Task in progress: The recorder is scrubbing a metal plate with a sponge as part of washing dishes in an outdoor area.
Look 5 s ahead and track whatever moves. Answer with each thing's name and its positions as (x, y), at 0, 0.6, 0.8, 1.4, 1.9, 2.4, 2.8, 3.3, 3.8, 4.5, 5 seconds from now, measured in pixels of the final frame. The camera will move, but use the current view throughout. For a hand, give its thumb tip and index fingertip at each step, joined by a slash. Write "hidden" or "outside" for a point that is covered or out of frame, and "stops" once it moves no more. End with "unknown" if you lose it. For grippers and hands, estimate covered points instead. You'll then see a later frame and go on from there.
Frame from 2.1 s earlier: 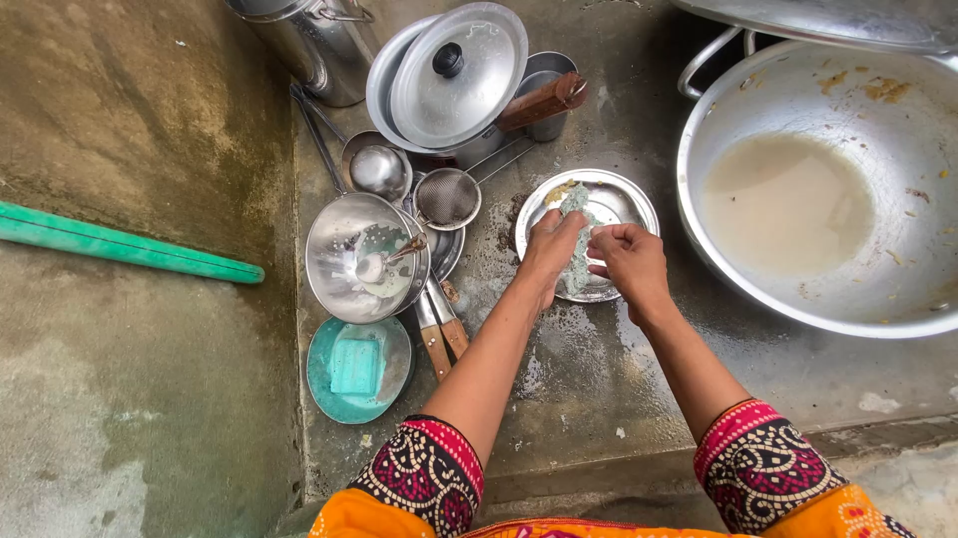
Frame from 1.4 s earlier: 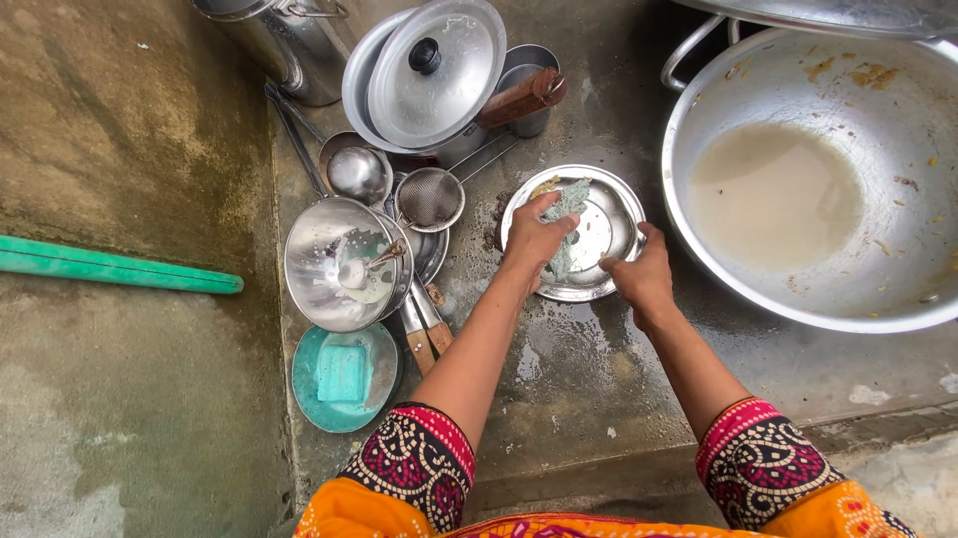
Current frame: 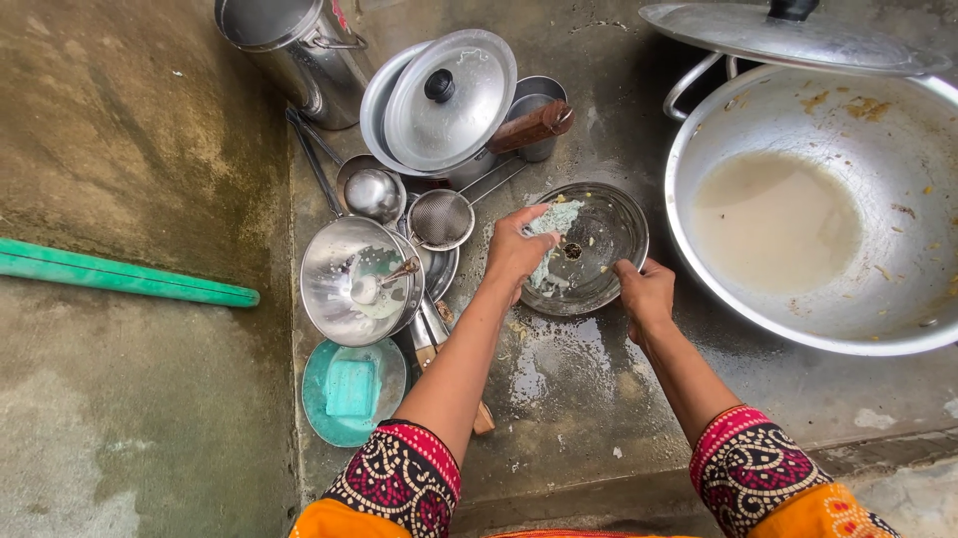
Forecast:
round steel plate: (581, 248) (578, 246) (576, 247) (569, 233) (570, 213) (565, 218) (538, 231) (520, 235) (526, 235) (529, 232) (532, 217)
pale green scrubbing sponge: (551, 227) (546, 187) (565, 180) (552, 173) (527, 219) (524, 195) (539, 175) (560, 220) (543, 262) (520, 199) (514, 227)
left hand: (559, 238)/(546, 207) (536, 200)/(542, 162) (550, 196)/(568, 162) (522, 199)/(553, 173) (510, 236)/(530, 211) (519, 208)/(520, 178) (525, 199)/(524, 163) (555, 235)/(572, 209) (523, 265)/(556, 266) (481, 237)/(529, 194) (489, 257)/(520, 229)
right hand: (619, 264)/(612, 270) (624, 217)/(622, 229) (616, 209)/(616, 221) (612, 183)/(621, 200) (622, 173)/(628, 191) (614, 174)/(616, 189) (592, 174)/(584, 190) (575, 171)/(570, 190) (575, 169)/(578, 203) (561, 173)/(573, 191) (570, 169)/(578, 164)

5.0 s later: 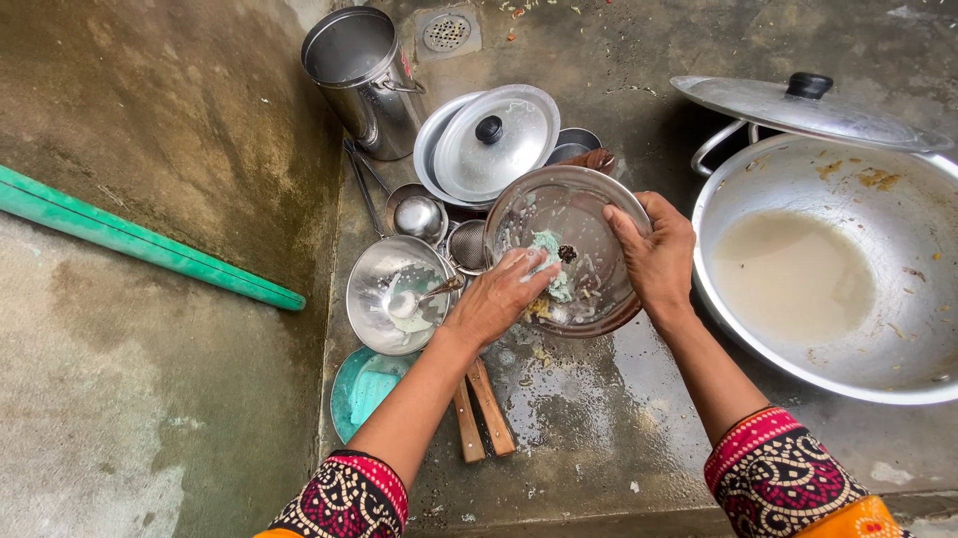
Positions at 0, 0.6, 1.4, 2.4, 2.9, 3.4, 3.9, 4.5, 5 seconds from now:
round steel plate: (569, 251) (567, 248) (586, 244) (570, 244) (574, 237) (578, 250) (561, 271) stops
pale green scrubbing sponge: (549, 260) (551, 312) (524, 257) (584, 272) (573, 309) (532, 242) (567, 251) (578, 318) (555, 235)
left hand: (525, 285)/(555, 262) (522, 334)/(554, 316) (501, 283)/(528, 260) (557, 302)/(594, 272) (542, 318)/(577, 315) (518, 262)/(521, 219) (538, 296)/(572, 231) (549, 341)/(598, 313) (557, 280)/(566, 230)
right hand: (606, 213)/(612, 209) (603, 214)/(612, 198) (630, 210)/(638, 198) (615, 215)/(622, 202) (615, 213)/(623, 196) (620, 232)/(632, 202) (634, 240)/(620, 226) (654, 239)/(632, 227) (648, 241)/(622, 241)

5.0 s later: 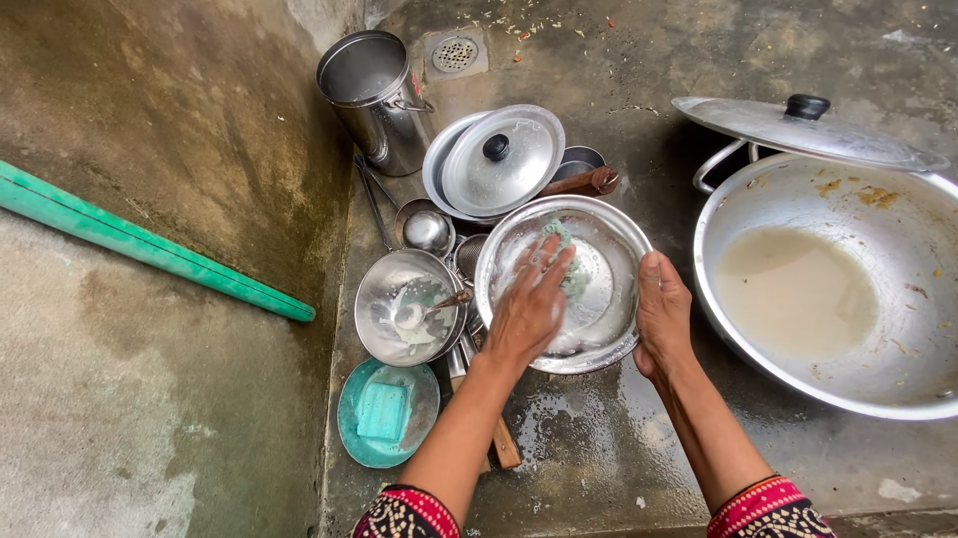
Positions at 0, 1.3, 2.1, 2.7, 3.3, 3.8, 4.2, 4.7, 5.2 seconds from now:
round steel plate: (566, 284) (576, 290) (564, 304) (560, 317) (569, 318) (563, 324) (561, 334) (563, 326) (562, 322)
pale green scrubbing sponge: (560, 250) (544, 258) (561, 240) (621, 241) (540, 217) (570, 219) (611, 240) (591, 224) (531, 219)
left hand: (562, 293)/(570, 245) (561, 296)/(560, 262) (567, 273)/(569, 240) (657, 264)/(635, 252) (574, 213)/(561, 226) (605, 223)/(592, 230) (638, 260)/(618, 257) (620, 233)/(604, 239) (561, 213)/(551, 229)
right hand: (650, 256)/(625, 256) (637, 261)/(634, 252) (610, 280)/(618, 263) (608, 291)/(613, 268) (612, 293)/(621, 269) (609, 292)/(608, 273) (604, 298)/(596, 284) (610, 293)/(607, 278) (612, 296)/(612, 283)

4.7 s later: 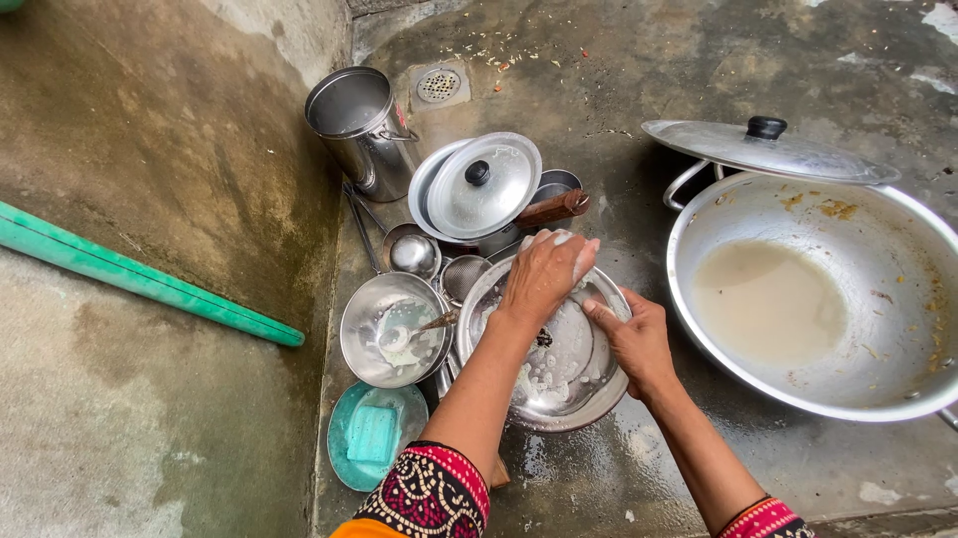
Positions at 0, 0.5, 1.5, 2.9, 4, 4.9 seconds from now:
round steel plate: (545, 339) (544, 335) (537, 343) (555, 325) (561, 325) (579, 304)
pale green scrubbing sponge: (566, 239) (509, 236) (586, 247) (518, 226) (518, 228) hidden
left hand: (594, 247)/(579, 253) (537, 230)/(530, 245) (611, 267)/(598, 263) (545, 224)/(534, 239) (557, 229)/(536, 248) (513, 242)/(503, 264)
right hand: (588, 305)/(585, 291) (591, 308)/(591, 295) (581, 310)/(575, 301) (596, 306)/(600, 283) (604, 300)/(605, 290) (627, 292)/(628, 286)

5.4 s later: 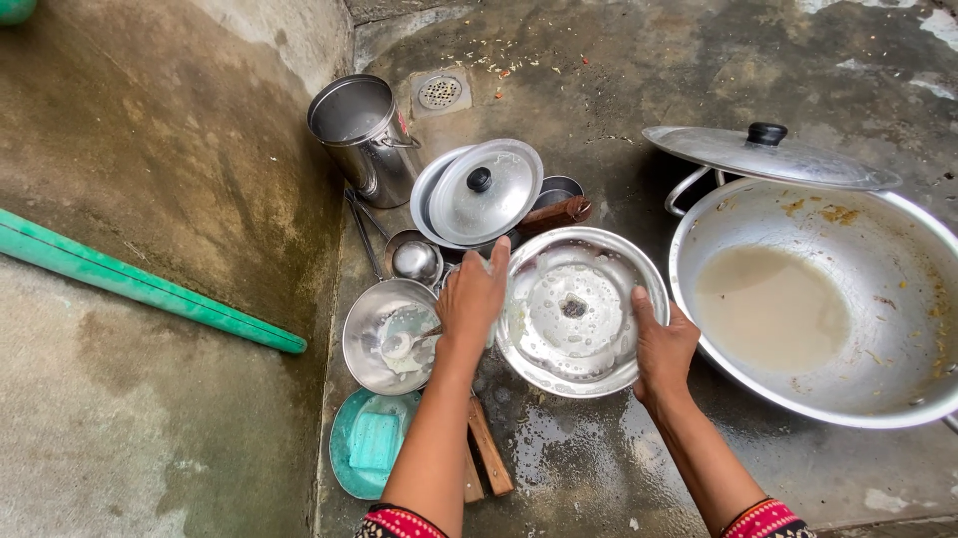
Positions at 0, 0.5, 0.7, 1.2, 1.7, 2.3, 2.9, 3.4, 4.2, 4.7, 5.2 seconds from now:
round steel plate: (581, 311) (560, 321) (554, 322) (562, 315) (549, 322) (564, 315) (565, 319) (581, 306) (569, 303) (571, 311) (563, 317)
pale green scrubbing sponge: hidden (530, 264) (551, 269) (601, 320) (591, 290) (607, 338) (589, 276) (536, 289) (604, 312) (613, 357) (589, 366)
left hand: (505, 244)/(481, 268) (529, 280)/(513, 251) (535, 287)/(542, 249) (597, 347)/(623, 315) (563, 313)/(608, 294) (585, 380)/(624, 352) (569, 299)/(603, 295) (516, 312)/(546, 295) (590, 342)/(619, 320) (607, 393)/(618, 365) (580, 386)/(607, 369)
right hand: (638, 295)/(629, 299) (641, 294)/(611, 309) (636, 291)/(606, 311) (648, 279)/(615, 305) (636, 283)/(603, 298) (636, 272)/(616, 291) (626, 278)/(610, 290) (653, 275)/(633, 286) (645, 281)/(621, 297) (650, 284)/(625, 298) (637, 287)/(616, 287)

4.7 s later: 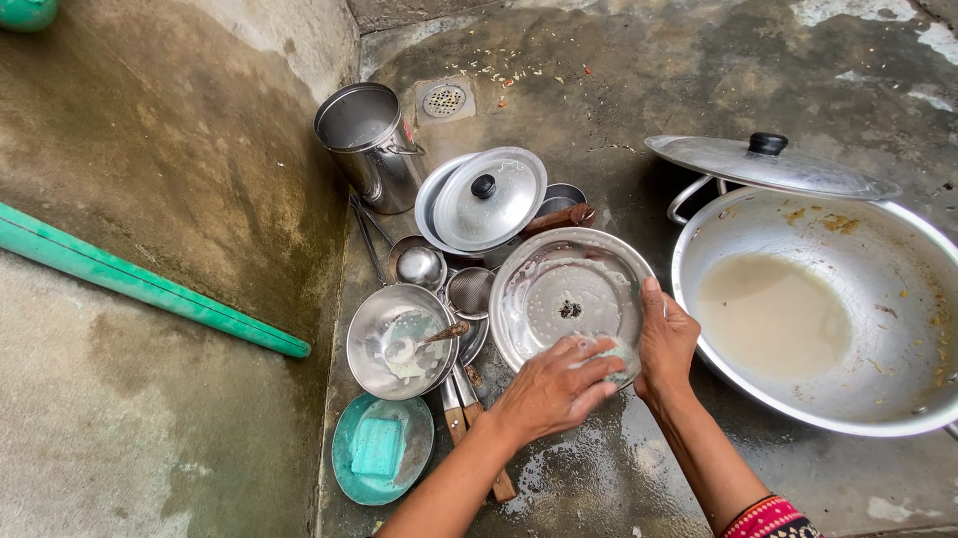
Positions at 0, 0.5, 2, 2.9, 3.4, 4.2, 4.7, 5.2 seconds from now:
round steel plate: (573, 311) (565, 317) (554, 309) (541, 312) (540, 308) (576, 303) (561, 318) (547, 331)
pale green scrubbing sponge: (615, 357) (592, 366) hidden hidden hidden (474, 298) (581, 302) (573, 286)
left hand: (609, 393)/(620, 365) (582, 386)/(610, 369) (490, 290)/(505, 299) (454, 295)/(484, 298) (447, 303)/(478, 305) (460, 297)/(461, 272) (598, 309)/(586, 282) (594, 283)/(582, 266)
right hand: (652, 285)/(628, 298) (639, 288)/(618, 287) (516, 334)/(529, 281) (555, 311)/(601, 268) (628, 282)/(606, 286) (681, 268)/(657, 311) (641, 267)/(603, 304) (621, 276)/(614, 333)

